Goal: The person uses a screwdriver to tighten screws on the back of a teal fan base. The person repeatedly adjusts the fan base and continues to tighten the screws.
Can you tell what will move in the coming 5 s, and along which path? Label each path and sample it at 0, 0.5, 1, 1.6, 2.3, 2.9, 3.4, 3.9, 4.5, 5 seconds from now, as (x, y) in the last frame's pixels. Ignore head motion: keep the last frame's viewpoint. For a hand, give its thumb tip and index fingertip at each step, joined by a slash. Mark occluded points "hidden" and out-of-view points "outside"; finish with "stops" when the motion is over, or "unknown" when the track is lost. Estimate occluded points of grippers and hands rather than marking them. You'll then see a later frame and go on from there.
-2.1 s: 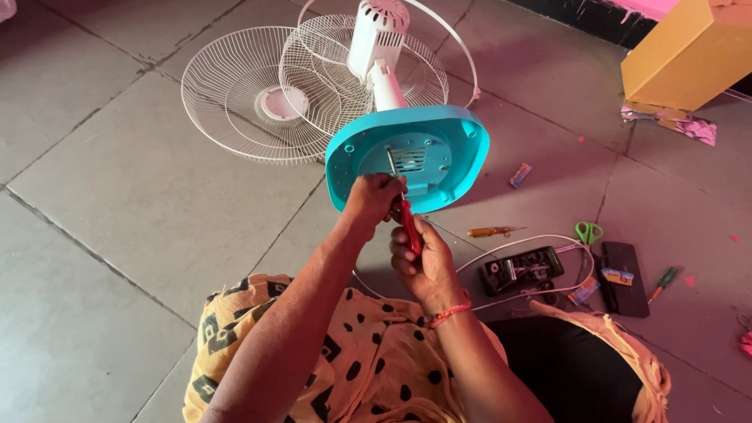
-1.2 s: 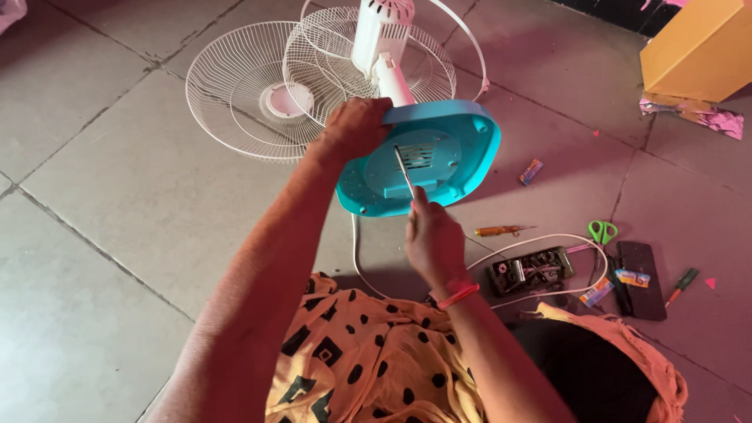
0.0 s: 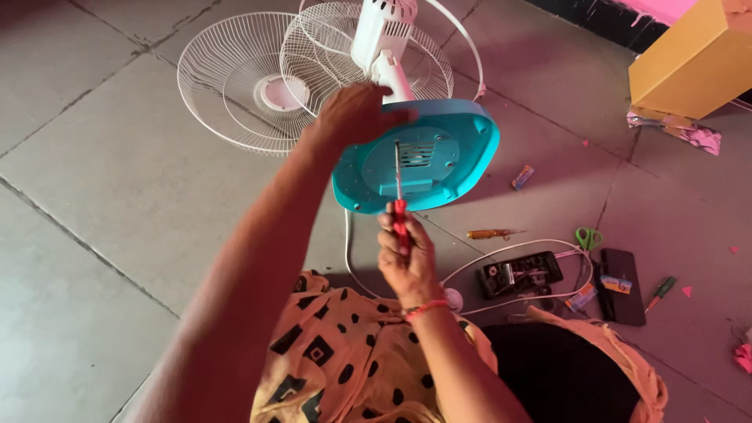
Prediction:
red-handled screwdriver: (399, 203) (414, 199) (424, 186) (420, 194) (416, 186) (413, 200) (419, 198) (417, 191) (417, 184) (421, 196)
left hand: (406, 113)/(388, 96) (382, 125)/(386, 119) (387, 131)/(387, 119) (413, 126)/(408, 110) (405, 132)/(382, 144) (405, 93)/(385, 102) (427, 111)/(392, 120) (426, 111)/(393, 118) (427, 116)/(394, 116) (383, 117)/(350, 91)
right hand: (409, 219)/(392, 207) (418, 207)/(412, 200) (413, 209)/(425, 180) (419, 199)/(413, 182) (417, 195)/(412, 177) (426, 208)/(399, 206) (423, 204)/(413, 211) (429, 190)/(418, 193) (418, 202)/(421, 171) (424, 208)/(418, 173)

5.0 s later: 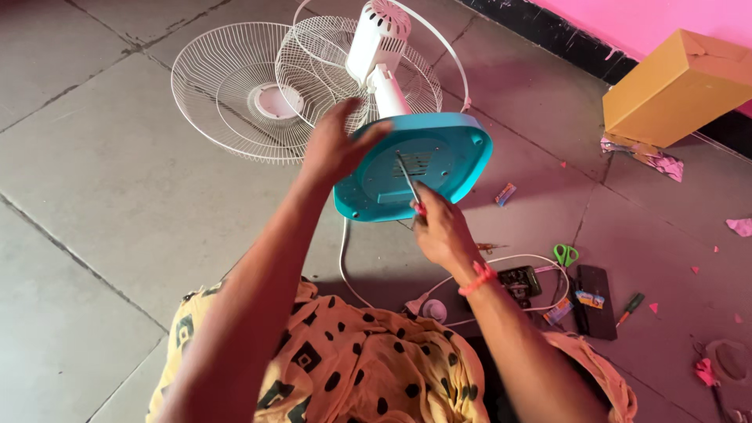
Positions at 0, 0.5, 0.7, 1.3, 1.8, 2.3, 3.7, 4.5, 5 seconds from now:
table fan with teal base: (412, 157) (412, 157) (412, 157) (405, 159) (376, 174) (369, 178) (373, 180) (390, 173) (389, 176)
red-handled screwdriver: (417, 203) (374, 244) (395, 249) (508, 188) (472, 208) (464, 215) (466, 194) (482, 267) (449, 270)
left hand: (389, 125)/(357, 97) (375, 197)/(382, 209) (382, 202)/(372, 209) (327, 171)/(323, 154) (290, 167)/(293, 155) (340, 181)/(326, 182) (345, 222)/(332, 210) (371, 227)/(354, 221) (392, 250)/(385, 259)
right hand: (419, 215)/(416, 181) (378, 257)/(378, 231) (400, 271)/(393, 247) (500, 179)/(499, 158) (449, 203)/(458, 192) (441, 206)/(451, 198) (424, 210)/(455, 205) (469, 268)/(473, 247) (442, 282)/(442, 265)

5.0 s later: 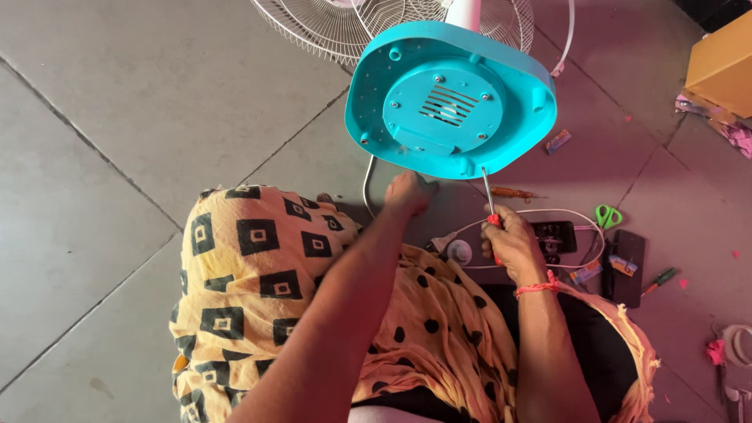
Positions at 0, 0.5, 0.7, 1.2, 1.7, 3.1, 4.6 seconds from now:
red-handled screwdriver: (492, 215) (474, 204) (471, 206) (477, 200) (478, 201) (476, 194) (488, 189)
left hand: (430, 187)/(420, 196) (458, 165)/(463, 175) (477, 162)/(481, 173) (486, 159)/(486, 170) (487, 159)/(486, 172) (570, 92)/(540, 62) (544, 119)/(522, 88)
right hand: (484, 226)/(486, 209) (469, 217)/(467, 207) (473, 215)/(460, 212) (482, 207)/(462, 207) (482, 207)/(463, 207) (481, 203)/(461, 200) (491, 185)/(481, 174)

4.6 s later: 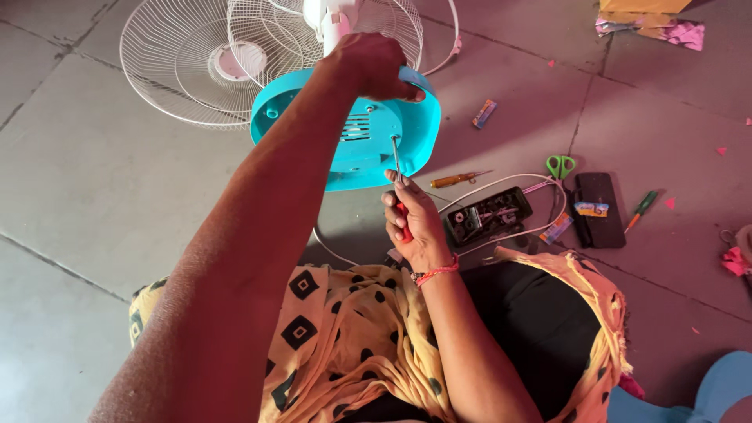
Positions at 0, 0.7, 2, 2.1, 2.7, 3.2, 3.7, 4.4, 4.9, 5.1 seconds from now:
table fan with teal base: (355, 122) (354, 121) (390, 117) (379, 118) (374, 117) (376, 119) (375, 118) (367, 118) (367, 118) (377, 113)
red-handled screwdriver: (399, 188) (401, 173) (415, 182) (414, 183) (413, 184) (413, 178) (414, 176) (406, 177) (415, 181) (415, 180)
left hand: (419, 104)/(393, 82) (420, 107)/(395, 77) (438, 102)/(414, 70) (427, 112)/(408, 80) (423, 107)/(404, 80) (420, 110)/(403, 84) (421, 106)/(402, 79) (410, 158)/(407, 174) (444, 52)/(409, 33) (434, 95)/(397, 70)
right hand: (399, 183)/(388, 176) (390, 193)/(405, 170) (423, 189)/(406, 189) (422, 189)/(401, 189) (416, 188)/(402, 189) (406, 185)/(414, 176) (409, 191)/(416, 180) (412, 189)/(423, 184) (427, 193)/(405, 199) (428, 189)/(411, 197)

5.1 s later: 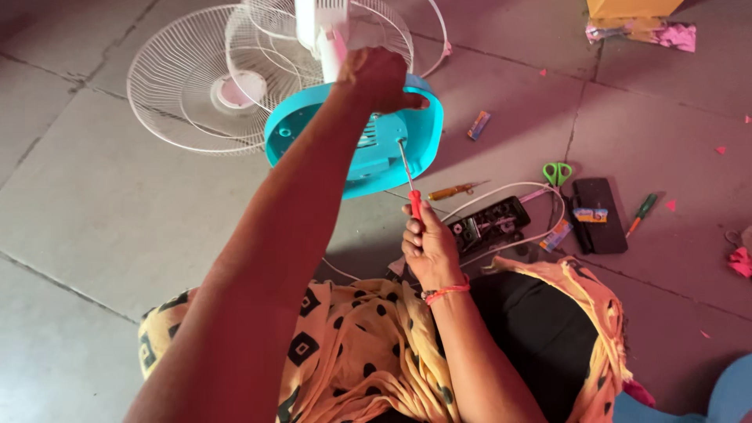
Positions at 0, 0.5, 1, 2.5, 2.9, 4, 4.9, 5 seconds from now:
red-handled screwdriver: (414, 193) (418, 191) (417, 192) (359, 184) (363, 185) (353, 185) (363, 178) (362, 180)
left hand: (425, 110)/(390, 88) (423, 109)/(388, 91) (423, 109)/(386, 93) (346, 110)/(336, 93) (342, 109)/(335, 99) (327, 107)/(337, 99) stops
right hand: (427, 200)/(411, 209) (434, 194)/(414, 202) (427, 193)/(415, 201) (365, 191)/(355, 196) (366, 191)/(358, 196) (363, 189)/(343, 189) (371, 179)/(358, 177) (368, 180)/(355, 176)

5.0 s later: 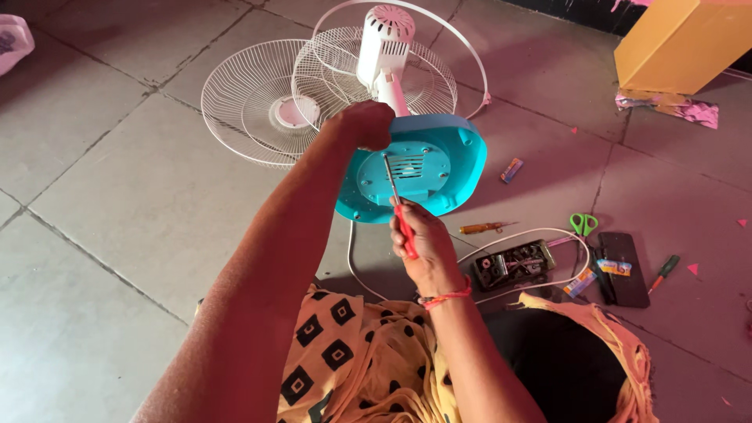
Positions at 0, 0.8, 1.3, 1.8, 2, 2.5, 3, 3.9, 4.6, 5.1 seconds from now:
left hand: (376, 138)/(384, 129) (396, 175)/(365, 180) (396, 173)/(370, 175) (424, 133)/(386, 135) (425, 132)/(388, 132) (431, 132)/(395, 133) (430, 133)/(390, 138) (392, 184)/(388, 203) (410, 140)/(383, 131) (411, 137)/(382, 130)
right hand: (405, 207)/(392, 202) (385, 218)/(401, 200) (410, 226)/(387, 229) (394, 227)/(392, 229) (411, 217)/(419, 212) (392, 218)/(400, 198) (404, 211)/(401, 202) (401, 226)/(378, 229) (402, 220)/(411, 217) (405, 211)/(392, 214)

